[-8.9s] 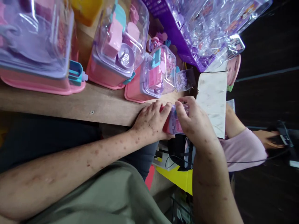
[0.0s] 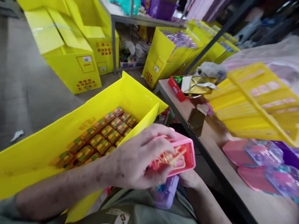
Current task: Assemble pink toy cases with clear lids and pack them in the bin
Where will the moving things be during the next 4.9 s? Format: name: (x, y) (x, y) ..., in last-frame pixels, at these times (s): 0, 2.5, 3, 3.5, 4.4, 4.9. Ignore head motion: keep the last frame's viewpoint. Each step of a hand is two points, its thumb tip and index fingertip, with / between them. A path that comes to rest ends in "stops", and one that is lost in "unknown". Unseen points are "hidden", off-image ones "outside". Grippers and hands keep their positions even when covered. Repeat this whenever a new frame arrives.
pink toy case base: (174, 156) hidden hidden (216, 183) (254, 209) (238, 190)
clear lid with purple toy tray: (164, 190) hidden hidden (210, 220) outside (238, 223)
cream plastic toy piece: hidden hidden hidden hidden (252, 201) (237, 183)

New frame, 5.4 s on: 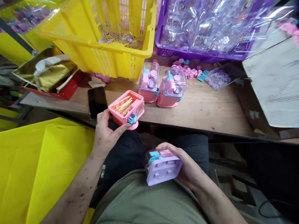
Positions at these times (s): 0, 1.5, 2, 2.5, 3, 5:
pink toy case base: (127, 109) (123, 112) (128, 113) (132, 112) (129, 112) (129, 116)
clear lid with purple toy tray: (163, 166) (125, 98) (127, 99) (124, 92) (122, 92) (124, 101)
left hand: (131, 126)/(119, 111) (129, 119)/(119, 93) (127, 116)/(117, 98) (124, 109)/(116, 90) (116, 92)/(114, 84) (125, 118)/(113, 91)
right hand: (168, 145)/(158, 151) (128, 113)/(116, 90) (139, 106)/(133, 80) (130, 117)/(136, 97) (125, 113)/(132, 94) (149, 92)/(140, 95)

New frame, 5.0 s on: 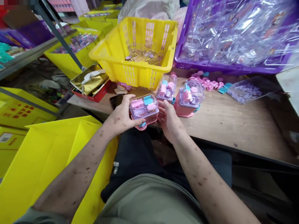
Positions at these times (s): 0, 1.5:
pink toy case base: (147, 120) outside
clear lid with purple toy tray: (144, 106) (18, 216)
left hand: (143, 121)/(135, 98) outside/(25, 193)

